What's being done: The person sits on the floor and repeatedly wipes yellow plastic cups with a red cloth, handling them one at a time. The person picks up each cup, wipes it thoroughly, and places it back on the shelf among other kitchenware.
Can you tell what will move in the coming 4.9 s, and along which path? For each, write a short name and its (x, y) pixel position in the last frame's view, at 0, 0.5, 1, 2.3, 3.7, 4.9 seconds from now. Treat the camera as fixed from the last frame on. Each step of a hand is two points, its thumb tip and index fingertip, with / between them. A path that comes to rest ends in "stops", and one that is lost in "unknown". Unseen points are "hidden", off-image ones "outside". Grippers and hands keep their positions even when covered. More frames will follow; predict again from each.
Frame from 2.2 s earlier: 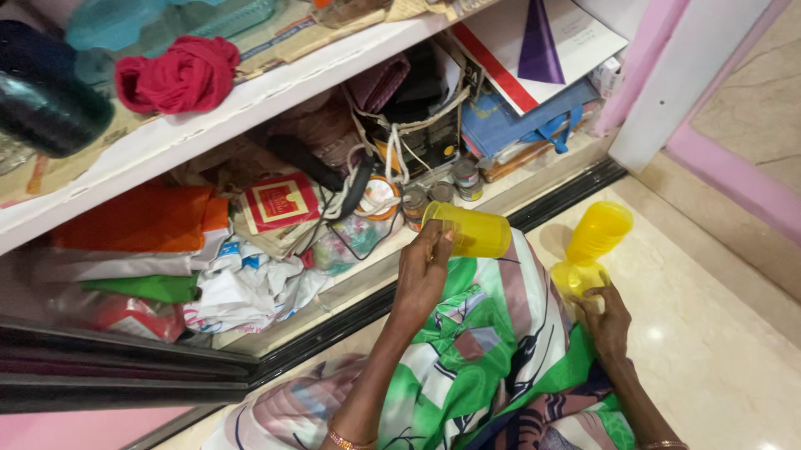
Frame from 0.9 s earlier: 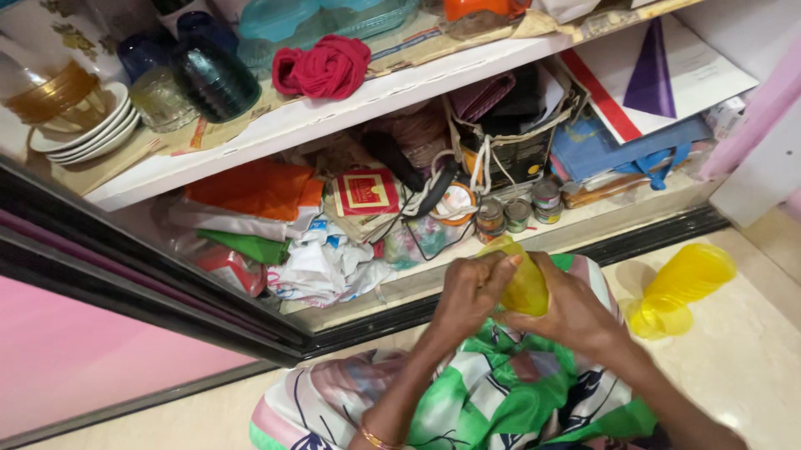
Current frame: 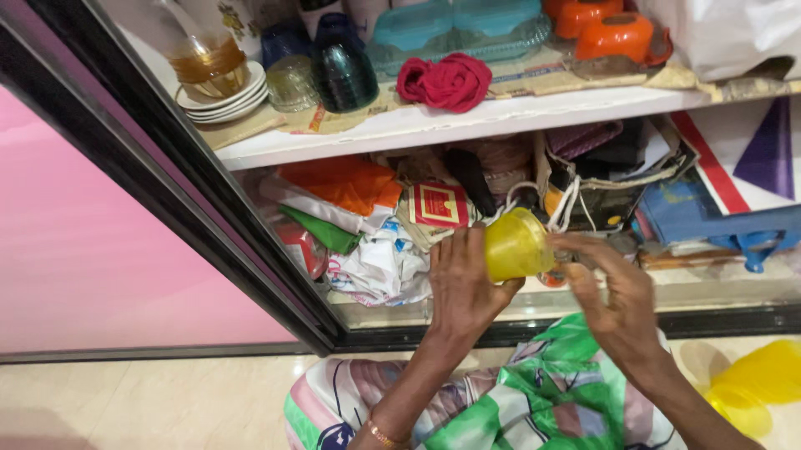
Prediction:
yellow plastic cup: (514, 246) (499, 170) (505, 152) (447, 195) (449, 201) (451, 190)
left hand: (512, 276)/(484, 234) (519, 215)/(479, 147) (488, 201)/(457, 150) (437, 200)/(427, 155) (430, 182)/(436, 202) (468, 224)/(425, 185)
right hand: (567, 265)/(557, 241) (512, 131)/(520, 161) (529, 87)/(536, 142) (447, 138)/(422, 133) (433, 257)/(450, 179) (455, 142)/(465, 174)

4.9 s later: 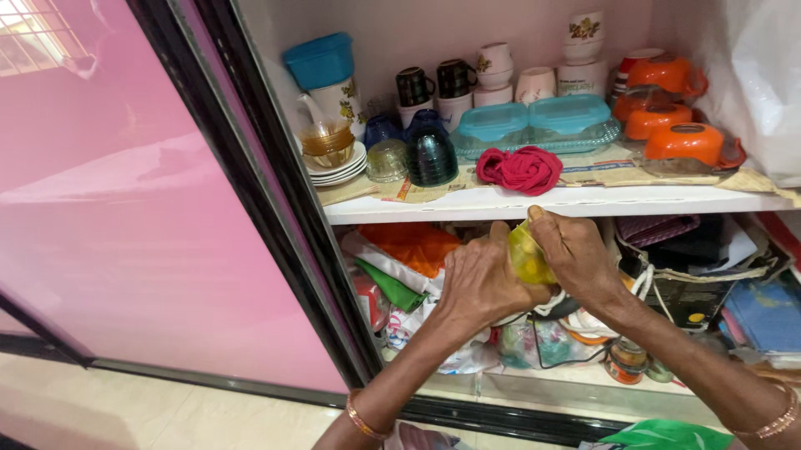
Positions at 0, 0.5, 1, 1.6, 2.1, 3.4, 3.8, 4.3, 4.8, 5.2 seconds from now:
yellow plastic cup: (528, 255) (548, 250) (526, 267) (524, 269) (533, 308) (512, 250) (482, 267) (469, 219) (526, 190) (532, 173)
red cloth: (518, 169) (518, 169) (518, 169) (518, 169) (518, 169) (518, 169) (518, 169) (532, 140) (567, 151) (581, 191)
left hand: (544, 287)/(504, 248) (540, 283)/(513, 242) (540, 287)/(535, 272) (540, 304)/(497, 263) (526, 348)/(514, 278) (464, 210)/(474, 223) (512, 294)/(470, 212) (467, 205)/(448, 176) (523, 181)/(495, 159) (566, 186)/(489, 154)
right hand: (535, 214)/(540, 243) (565, 198)/(568, 235) (562, 220)/(569, 249) (520, 235)/(539, 237) (542, 275)/(556, 264) (551, 248)/(530, 244) (484, 277)/(488, 245) (533, 148)/(534, 141) (570, 182)/(563, 176) (575, 213)/(565, 220)

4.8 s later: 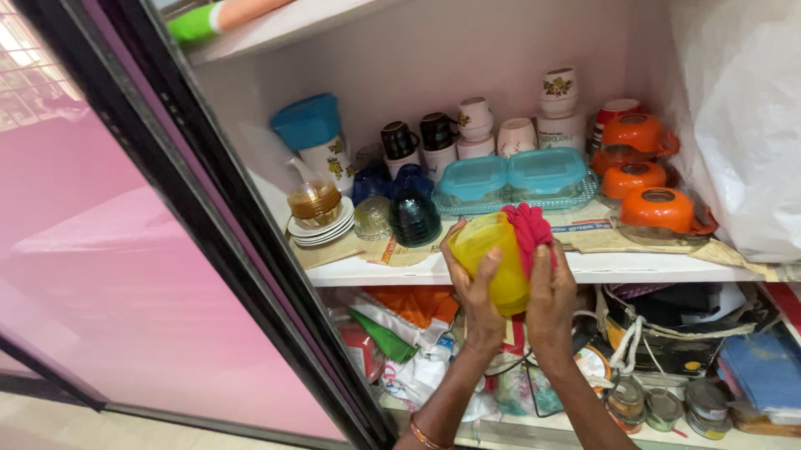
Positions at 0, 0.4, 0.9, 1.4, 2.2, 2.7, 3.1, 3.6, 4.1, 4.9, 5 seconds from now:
yellow plastic cup: (496, 260) (502, 241) (521, 251) (515, 239) (501, 217) (489, 223) (508, 229) (502, 228) (498, 221) (479, 209) (498, 249)
red cloth: (529, 230) (552, 259) (541, 254) (521, 264) (512, 252) (509, 251) (551, 241) (537, 233) (530, 239) (471, 183) (447, 188)
left hand: (490, 256)/(467, 225) (535, 257)/(460, 220) (523, 281)/(522, 213) (503, 191)/(500, 206) (481, 183)/(485, 185) (466, 185)/(479, 197) (462, 193)/(475, 193) (461, 192)/(470, 197) (463, 198)/(458, 189) (497, 219)/(462, 180) (500, 215)/(472, 187)
right hand: (542, 249)/(538, 237) (553, 272)/(545, 275) (524, 284)/(526, 264) (505, 288)/(517, 271) (492, 266)/(502, 251) (498, 270)/(500, 255) (557, 244)/(534, 247) (537, 238)/(523, 238) (523, 242)/(514, 236) (489, 200)/(491, 187) (469, 195)/(475, 182)

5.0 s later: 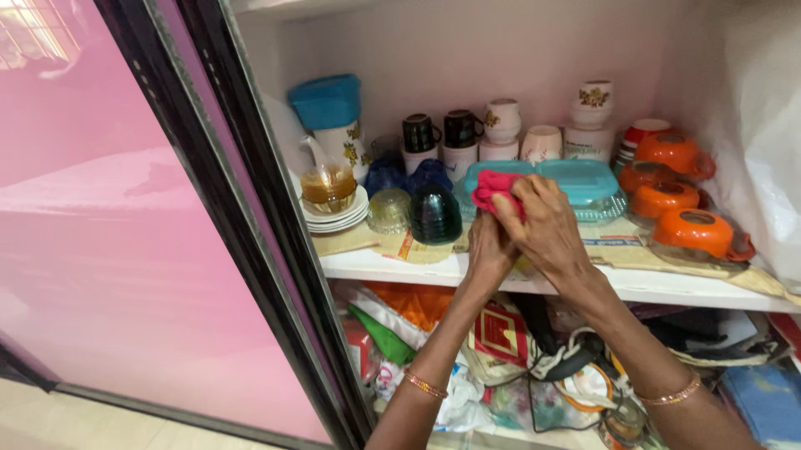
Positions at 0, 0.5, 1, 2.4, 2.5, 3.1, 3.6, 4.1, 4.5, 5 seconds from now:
yellow plastic cup: (523, 260) (514, 213) (511, 218) (492, 199) stops
red cloth: (497, 191) (521, 172) (537, 210) (570, 234) (618, 240) stops
left hand: (530, 225)/(504, 192) (534, 223)/(496, 176) (526, 207)/(502, 184) (514, 191)/(480, 168) (511, 193)/(480, 171) (490, 207)/(463, 177) (496, 268)/(486, 253) (598, 402)/(582, 371) outside outside
right hand: (507, 201)/(513, 187) (535, 170)/(528, 172) (547, 201)/(540, 192) (575, 216)/(589, 206) (543, 226)/(552, 210) (508, 230)/(526, 215) (527, 255)/(527, 239) (603, 402)/(601, 370) outside outside

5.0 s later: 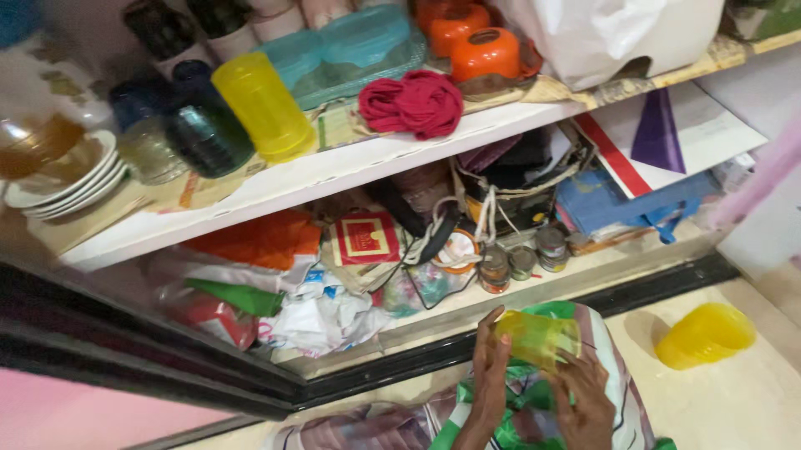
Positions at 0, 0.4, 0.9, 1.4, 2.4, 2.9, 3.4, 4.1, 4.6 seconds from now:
yellow plastic cup: (538, 337) (327, 333) (219, 242) (222, 228) (273, 217) (276, 226) (172, 244) (211, 255) (225, 305)
red cloth: (411, 104) (411, 104) (383, 95) (332, 201) (338, 222) (397, 167) (417, 69) (347, 144) (321, 183)
left hand: (511, 339)/(505, 314) (312, 292)/(332, 267) (216, 183)/(246, 168) (213, 149)/(249, 120) (316, 94)/(312, 114) (361, 165)/(324, 104) (305, 198)/(254, 92) (292, 201)/(309, 197) (366, 251)/(343, 226)
right hand: (550, 376)/(558, 364) (434, 271)/(429, 241) (374, 106)/(379, 91) (324, 266)/(296, 177) (329, 222)/(312, 181) (368, 215)/(359, 180) (414, 100)/(411, 51) (352, 127)/(361, 107) (339, 174)/(343, 163)

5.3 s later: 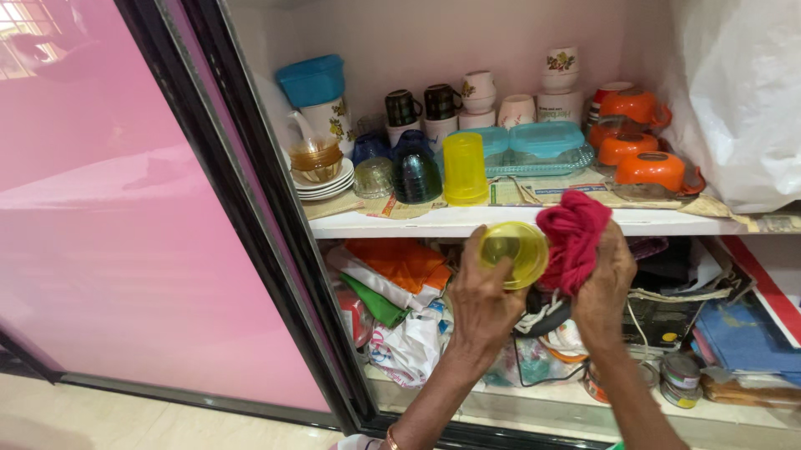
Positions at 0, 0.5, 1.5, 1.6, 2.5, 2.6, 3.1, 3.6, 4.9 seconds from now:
yellow plastic cup: (512, 255) (526, 269) (518, 251) (520, 249) (486, 249) (499, 260) (521, 270) (528, 268) (521, 175)
red cloth: (572, 240) (543, 238) (544, 266) (544, 267) (602, 257) (608, 242) (521, 281) (532, 268) (520, 152)
left hand: (523, 275)/(514, 260) (522, 280)/(509, 229) (493, 256)/(506, 226) (487, 266)/(512, 226) (455, 221)/(470, 235) (463, 226)/(479, 239) (507, 234)/(508, 244) (527, 236)/(518, 229) (538, 173)/(510, 151)
right hand: (586, 228)/(569, 214) (548, 243)/(552, 216) (547, 263)/(549, 260) (555, 256)/(549, 253) (606, 261)/(623, 246) (614, 244)/(657, 234) (498, 311)/(496, 269) (508, 305)/(518, 269) (514, 160)/(523, 139)

